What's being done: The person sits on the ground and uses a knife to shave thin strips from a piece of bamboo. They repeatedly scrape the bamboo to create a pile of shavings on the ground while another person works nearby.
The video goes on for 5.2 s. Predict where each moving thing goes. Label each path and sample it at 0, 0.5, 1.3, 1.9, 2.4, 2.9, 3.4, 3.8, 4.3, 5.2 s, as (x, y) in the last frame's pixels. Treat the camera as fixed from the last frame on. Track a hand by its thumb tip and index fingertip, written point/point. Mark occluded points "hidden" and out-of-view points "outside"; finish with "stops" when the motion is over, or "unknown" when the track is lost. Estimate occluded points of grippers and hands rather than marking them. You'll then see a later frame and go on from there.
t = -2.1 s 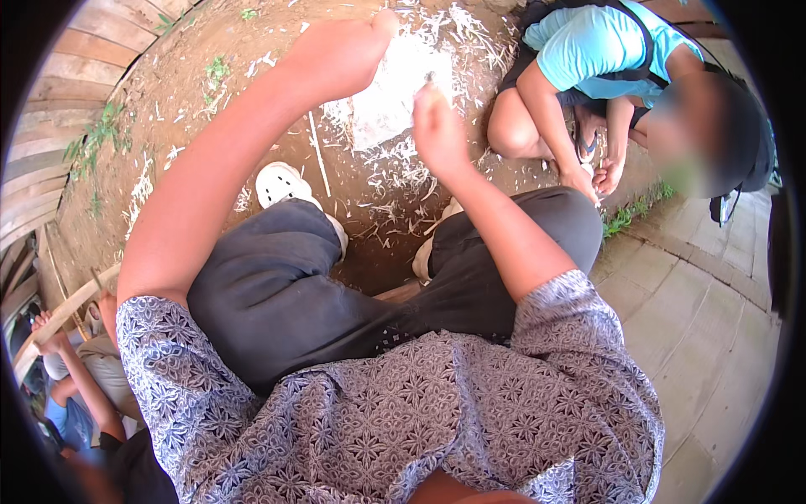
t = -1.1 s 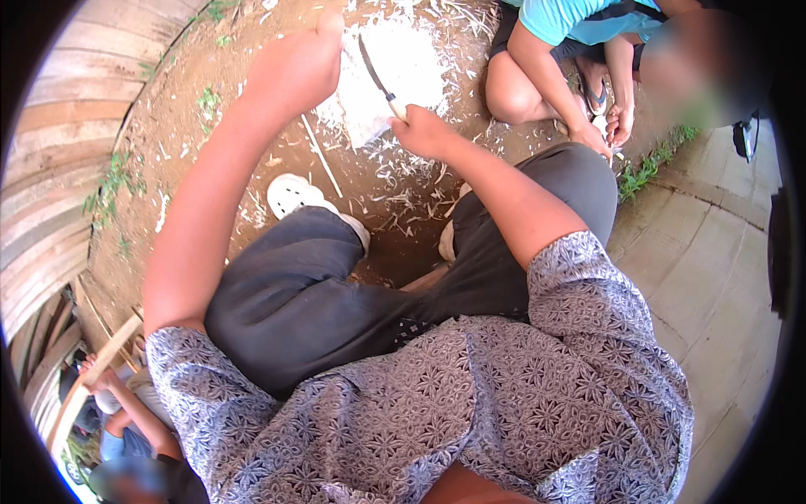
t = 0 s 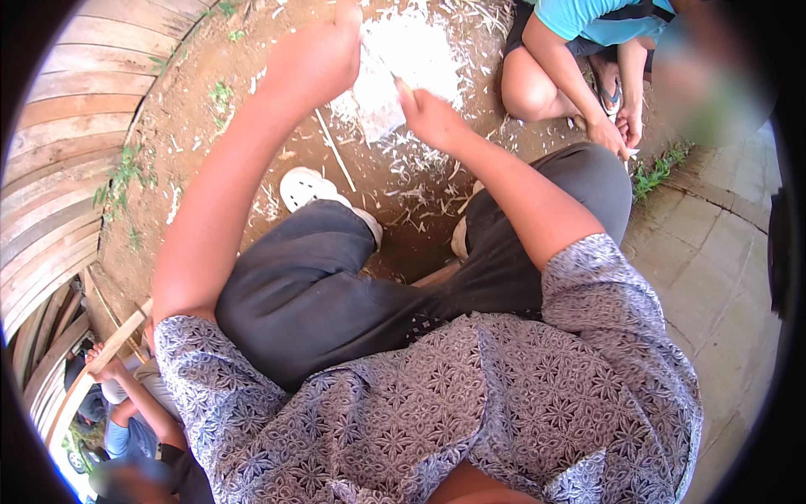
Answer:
knife with wooden handle: (393, 76) (395, 19) (394, 81) (431, 25) (392, 78) (424, 12) (394, 86) (395, 80) (424, 13) (384, 51)
short thin bamboo strip: (365, 48) (349, 40) (362, 41) (355, 38) (349, 36) (349, 26) (349, 16) (362, 30) (356, 31) (345, 32)
left hand: (358, 35)/(343, 27) (343, 37)/(324, 31) (349, 37)/(330, 30) (346, 38)/(330, 32) (328, 31)/(322, 34) (325, 34)/(317, 39) (342, 29)/(328, 29) (352, 32)/(334, 33) (343, 39)/(328, 42) (336, 35)/(319, 40)
right hand: (402, 82)/(411, 90) (389, 54)/(390, 66) (390, 94)/(406, 108) (410, 62)/(399, 74) (402, 98)/(415, 119) (408, 51)/(402, 69) (405, 83)/(405, 98) (403, 93)/(410, 107) (411, 48)/(399, 71) (395, 67)/(397, 90)

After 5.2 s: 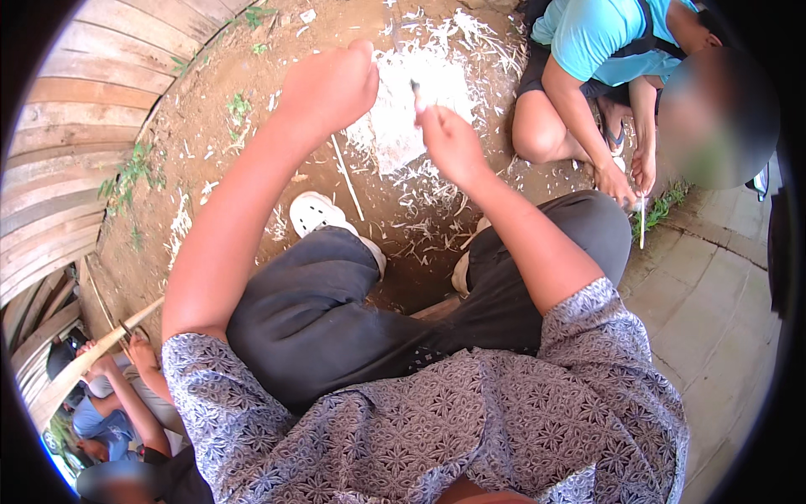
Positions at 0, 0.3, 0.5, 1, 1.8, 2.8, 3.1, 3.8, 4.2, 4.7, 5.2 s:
knife with wooden handle: (414, 84) (419, 94) (424, 104) (416, 112) (418, 109) (434, 114) (447, 75) (441, 46) (444, 47) (426, 112) (412, 68)
short thin bamboo strip: (380, 62) (386, 61) (391, 61) (371, 67) (362, 72) (392, 70) (392, 71) (389, 74) (389, 72) (393, 73) (373, 70)
left hand: (372, 64)/(354, 66) (379, 66)/(358, 66) (384, 64)/(364, 63) (363, 61)/(345, 61) (350, 63)/(334, 61) (389, 77)/(370, 69) (391, 75)/(371, 67) (395, 76)/(369, 71) (386, 78)/(364, 70) (394, 77)/(375, 68) (375, 72)/(357, 66)
right hand: (423, 102)/(422, 125) (422, 113)/(429, 134) (422, 125)/(426, 142) (420, 128)/(430, 145) (417, 137)/(426, 152) (441, 130)/(446, 112) (441, 117)/(443, 106) (442, 97)/(442, 71) (437, 94)/(433, 78) (436, 128)/(438, 116) (425, 104)/(427, 99)

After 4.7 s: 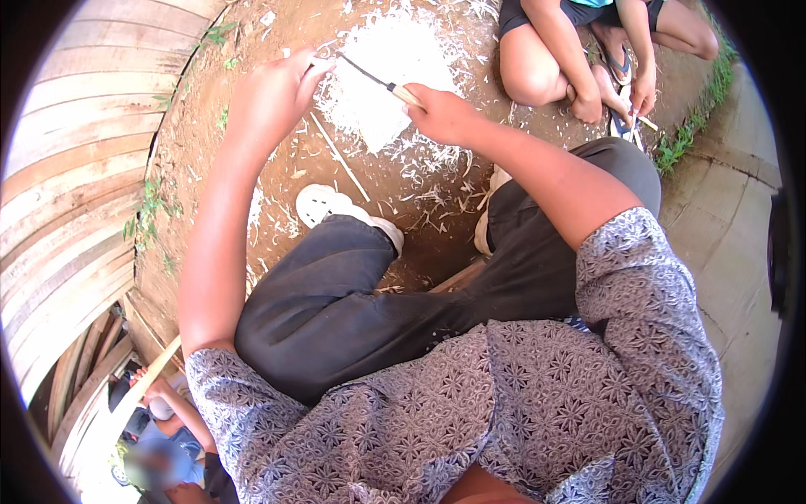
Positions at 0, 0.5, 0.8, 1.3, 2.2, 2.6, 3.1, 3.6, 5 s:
knife with wooden handle: (385, 84) (350, 48) (382, 84) (396, 31) (392, 87) (380, 81) stops
short thin bamboo strip: (327, 62) (308, 66) (315, 65) (309, 62) (338, 59) (336, 62) (318, 59) (315, 46) hidden
left hand: (328, 66)/(309, 63) (309, 67)/(293, 68) (307, 62)/(290, 67) (308, 67)/(291, 72) (334, 56)/(313, 56) (333, 60)/(312, 64) (318, 60)/(300, 67) (277, 46)/(268, 30) (301, 47)/(288, 51)
right hand: (400, 98)/(400, 84) (374, 79)/(379, 73) (401, 100)/(404, 86) (373, 56)/(384, 67) (403, 99)/(417, 99) (396, 91)/(414, 89) (394, 101)/(410, 94) (389, 93)/(392, 107) (393, 94)/(395, 92)

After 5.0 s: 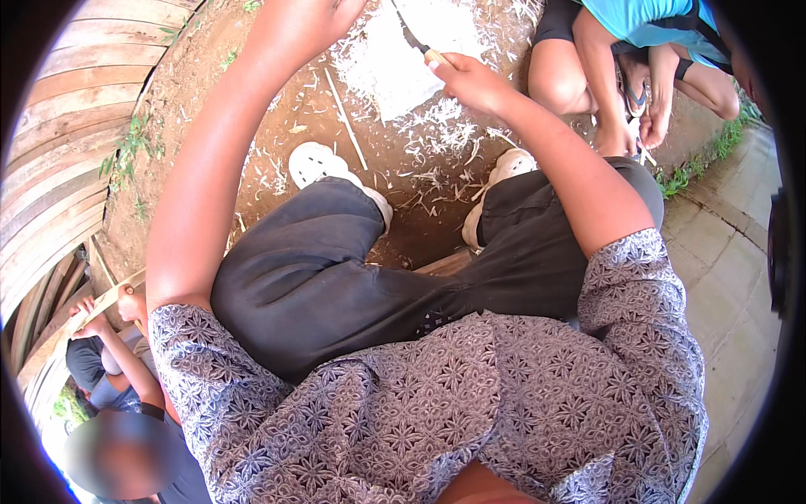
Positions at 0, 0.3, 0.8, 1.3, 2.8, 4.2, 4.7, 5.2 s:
knife with wooden handle: (419, 45) (423, 6) (445, 1) (435, 65) (415, 48) outside (424, 60) (435, 53)
short thin bamboo strip: hidden hidden hidden (372, 15) (360, 0) hidden (371, 16) (372, 12)
right hand: (433, 66)/(432, 67) (422, 43)/(414, 17) (436, 25)/outside (446, 80)/(438, 54) (432, 75)/(432, 42) (433, 45)/(428, 12) (433, 72)/(434, 43) (440, 63)/(437, 44)

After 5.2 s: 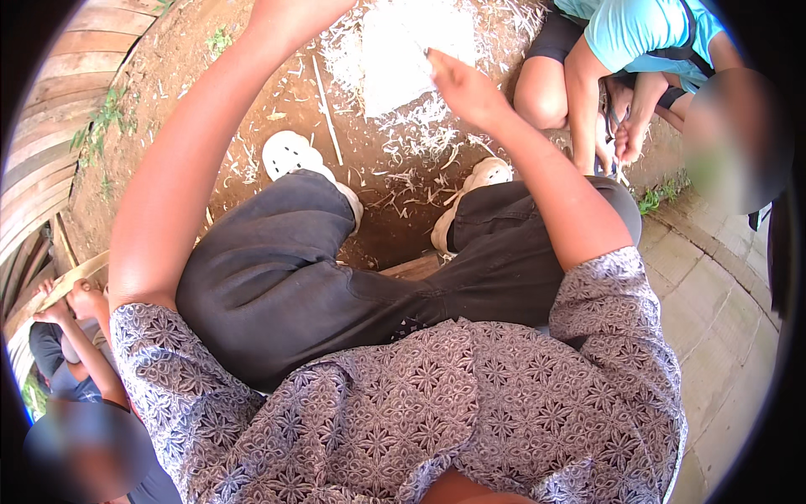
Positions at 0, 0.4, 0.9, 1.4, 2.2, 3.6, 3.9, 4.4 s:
knife with wooden handle: (426, 53) (409, 37) (413, 48) outside (444, 2) (420, 49) outside (423, 69)
short thin bamboo strip: (374, 2) outside outside outside outside (385, 4) stops
right hand: (431, 63)/(429, 44) (423, 58)/(425, 23) (430, 59)/(424, 28) (451, 11)/outside (434, 44)/(437, 8) (436, 36)/(448, 0) (439, 19)/outside (419, 68)/(421, 39)

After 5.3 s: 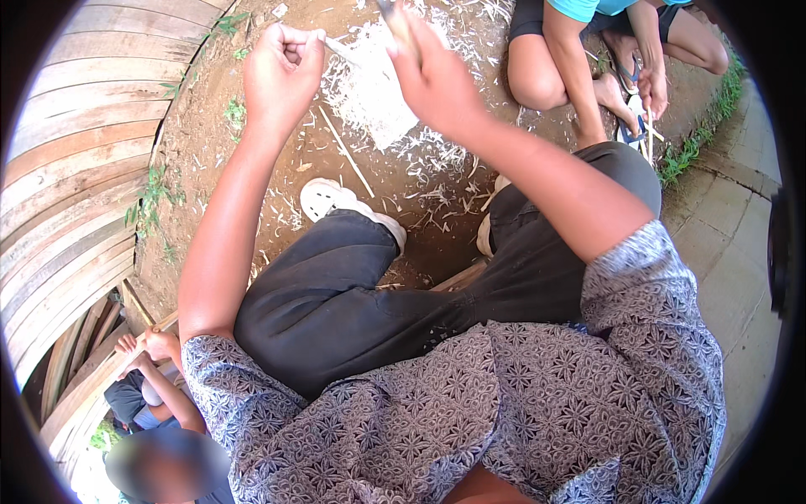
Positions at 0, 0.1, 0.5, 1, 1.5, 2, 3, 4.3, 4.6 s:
knife with wooden handle: (387, 8) (405, 80) (379, 49) (395, 62) (389, 40) (413, 88) (400, 84) (396, 44) (385, 47)
short thin bamboo strip: (340, 49) (352, 46) (345, 52) (345, 46) (340, 55) (354, 53) (328, 63) (338, 65) (349, 64)
left hand: (323, 38)/(312, 45) (334, 32)/(323, 39) (337, 31)/(323, 40) (324, 31)/(311, 44) (323, 30)/(311, 40) (329, 30)/(319, 41) (313, 57)/(294, 67) (324, 71)/(311, 68) (330, 74)/(322, 69)
right hand: (390, 58)/(386, 28) (404, 86)/(401, 61) (403, 77)/(407, 63) (407, 75)/(412, 67) (400, 66)/(413, 76) (412, 93)/(430, 96) (407, 93)/(401, 88) (398, 79)/(403, 73) (395, 83)/(401, 77)

